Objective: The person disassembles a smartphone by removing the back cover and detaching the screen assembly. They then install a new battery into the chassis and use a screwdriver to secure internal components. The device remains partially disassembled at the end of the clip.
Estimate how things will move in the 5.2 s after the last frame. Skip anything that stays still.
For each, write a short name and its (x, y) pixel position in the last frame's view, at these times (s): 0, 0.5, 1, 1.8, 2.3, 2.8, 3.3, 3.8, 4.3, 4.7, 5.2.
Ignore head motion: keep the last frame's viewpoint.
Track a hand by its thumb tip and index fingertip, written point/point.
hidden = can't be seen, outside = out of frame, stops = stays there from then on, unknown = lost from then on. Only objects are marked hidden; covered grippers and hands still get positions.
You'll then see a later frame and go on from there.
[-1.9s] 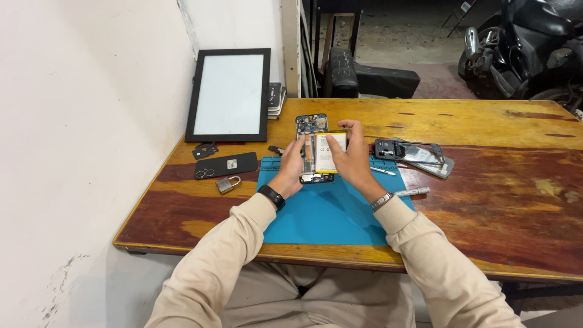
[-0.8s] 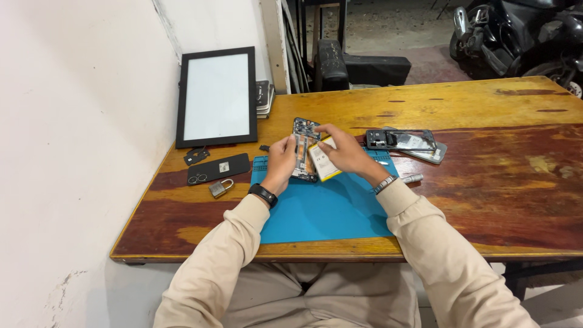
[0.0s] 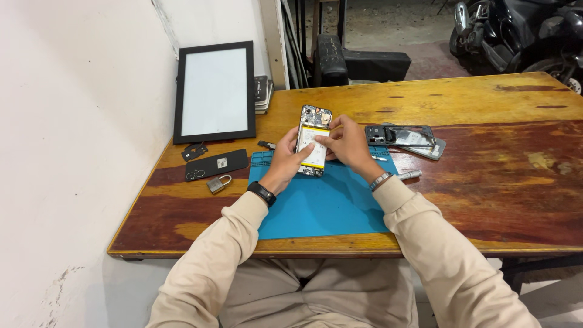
open smartphone chassis: (313, 140) (305, 139) (308, 141) (308, 143) (304, 137) stops
left hand: (313, 144)/(307, 126) (308, 135)/(303, 126) (305, 133)/(306, 129) (306, 134)/(311, 134) (305, 131)/(301, 125) (303, 130)/(297, 125) (302, 128)/(308, 124) (299, 125)/(301, 120) (302, 128)/(301, 121) stops
right hand: (317, 138)/(330, 129) (316, 133)/(314, 119) (319, 133)/(313, 123) (317, 135)/(315, 127) (313, 143)/(313, 119) (314, 142)/(322, 112) (315, 139)/(314, 138) (311, 140)/(309, 119) stops

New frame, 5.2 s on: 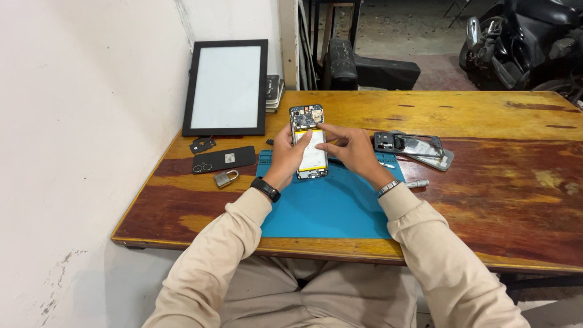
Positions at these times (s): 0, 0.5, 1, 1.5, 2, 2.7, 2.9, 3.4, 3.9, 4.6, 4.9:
open smartphone chassis: (309, 141) (309, 144) (308, 144) (307, 148) (309, 142) (296, 202) (300, 206) stops
white battery with yellow edges: (311, 149) (310, 151) (311, 152) (310, 156) (315, 149) (304, 202) (307, 206) stops
black phone midframe: (409, 145) (409, 145) (409, 145) (409, 145) (409, 145) (409, 145) (409, 145) (409, 145) (409, 145) (382, 128) (324, 165)
left hand: (310, 132)/(310, 127) (310, 133)/(312, 127) (309, 133)/(307, 128) (308, 135)/(303, 127) (299, 128)/(305, 124) (265, 105)/(282, 120) (288, 119)/(289, 133) (299, 129)/(300, 142) (302, 131)/(303, 144) (302, 132)/(303, 141) (297, 128)/(302, 139)
right hand: (320, 148)/(319, 124) (320, 149)/(319, 124) (316, 146)/(317, 126) (311, 146)/(313, 130) (307, 175)/(316, 119) (322, 225)/(297, 182) (325, 227)/(302, 187) (323, 226)/(304, 190) (362, 154)/(355, 128) (381, 145)/(394, 119) (342, 178)/(341, 154)

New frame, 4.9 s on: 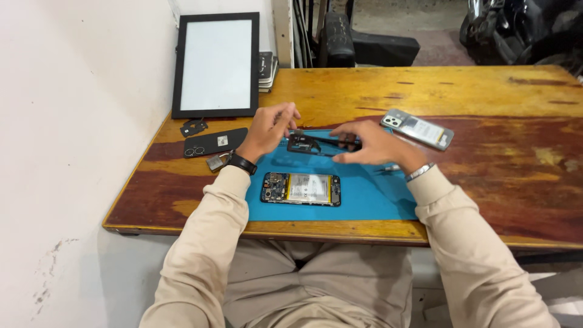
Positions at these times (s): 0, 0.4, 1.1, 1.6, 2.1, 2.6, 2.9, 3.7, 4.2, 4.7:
black phone midframe: (322, 145) (382, 107) (372, 118) (392, 123) (389, 127) (393, 124) stops
thin blue tweezers: (365, 141) (365, 141) (365, 141) (365, 141) (365, 141) (356, 140) (354, 129) (357, 175) (356, 175) (342, 176)
left hand: (294, 107)/(299, 118) (330, 190)/(326, 178) (334, 206)/(326, 183) (334, 209)/(331, 182) (329, 216)/(338, 175) (327, 206)/(328, 172) (324, 204)/(324, 171) stops
right hand: (340, 158)/(339, 134) (387, 123)/(396, 109) (376, 133)/(386, 120) (389, 136)/(405, 120) (394, 135)/(396, 128) (368, 147)/(365, 141) (361, 135)/(354, 129) (365, 176)/(355, 173) (364, 176)/(355, 174) (342, 167)/(335, 167)

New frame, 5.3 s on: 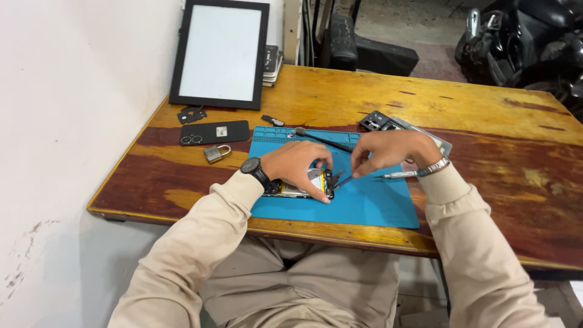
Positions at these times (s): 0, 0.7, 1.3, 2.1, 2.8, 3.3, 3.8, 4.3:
thin blue tweezers: (353, 176) (370, 173) (362, 147) (351, 137) (346, 143) (349, 145) (352, 142) (362, 142)
small silver metal bracket: hidden (347, 179) (307, 126) (306, 125) hidden hidden (334, 142) (345, 142)
left hand: (324, 205)/(323, 171) (341, 185)/(337, 178) (305, 132)/(309, 116) (302, 131)/(310, 118) (300, 125)/(308, 122) (306, 138)/(311, 133) (310, 145)/(312, 139) (307, 145)/(308, 137)
right hand: (357, 178)/(356, 176) (377, 173)/(375, 171) (351, 156)/(355, 144) (348, 139)/(349, 138) (349, 145)/(339, 140) (352, 148)/(342, 144) (354, 144)/(346, 139) (361, 143)/(365, 142)

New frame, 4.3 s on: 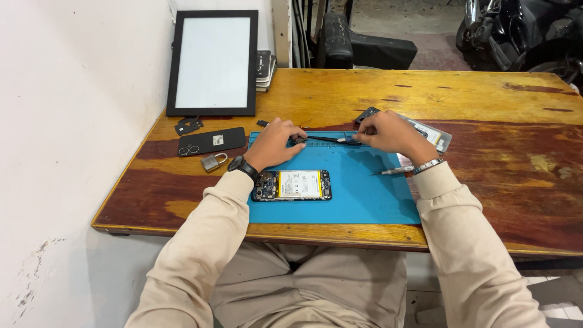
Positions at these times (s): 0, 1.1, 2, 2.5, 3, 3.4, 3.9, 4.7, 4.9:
thin blue tweezers: (359, 138) (347, 150) (357, 139) (356, 133) (361, 127) (364, 127) (368, 135) stops
small silver metal bracket: (342, 139) (312, 147) (312, 149) (309, 148) (308, 148) (308, 148) (308, 147) (302, 141) (302, 141)
left hand: (303, 146)/(304, 138) (311, 155)/(310, 146) (312, 156)/(309, 150) (310, 148)/(314, 143) (311, 156)/(311, 145) (311, 157)/(311, 146) (305, 147)/(313, 144) (305, 143)/(310, 138) (303, 143)/(305, 138)
right hand: (357, 140)/(362, 138) (341, 151)/(344, 149) (349, 148)/(352, 139) (354, 135)/(353, 132) (347, 133)/(356, 129) (351, 136)/(362, 135) (351, 147)/(361, 137) (351, 150)/(359, 138) (353, 152)/(362, 143)

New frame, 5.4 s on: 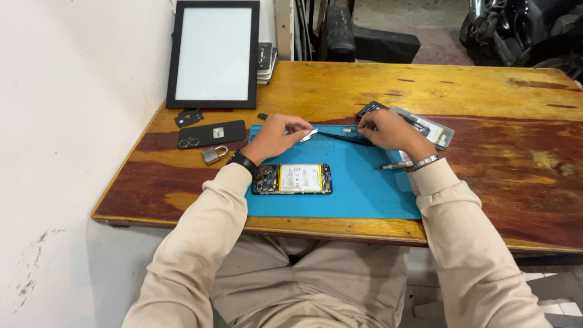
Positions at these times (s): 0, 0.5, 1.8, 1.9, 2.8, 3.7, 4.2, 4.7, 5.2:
small silver metal bracket: (309, 135) (310, 140) (325, 144) (324, 146) (302, 106) (310, 113) (309, 115) (299, 108) (295, 106)
black cleaning brush: (339, 138) (339, 138) (339, 138) (339, 138) (339, 135) (344, 116) (349, 123) (344, 122) (339, 120)
left hand: (309, 133)/(314, 126) (311, 143)/(318, 131) (324, 147)/(323, 113) (323, 148)/(324, 118) (304, 115)/(302, 107) (305, 113)/(313, 109) (309, 120)/(315, 100) (301, 112)/(297, 94) (299, 108)/(300, 106)
right hand: (360, 131)/(359, 126) (374, 139)/(374, 135) (332, 142)/(321, 135) (332, 143)/(321, 138) (340, 141)/(343, 133) (339, 120)/(342, 122) (339, 130)/(336, 130) (328, 128)/(328, 130) (325, 127)/(328, 133)

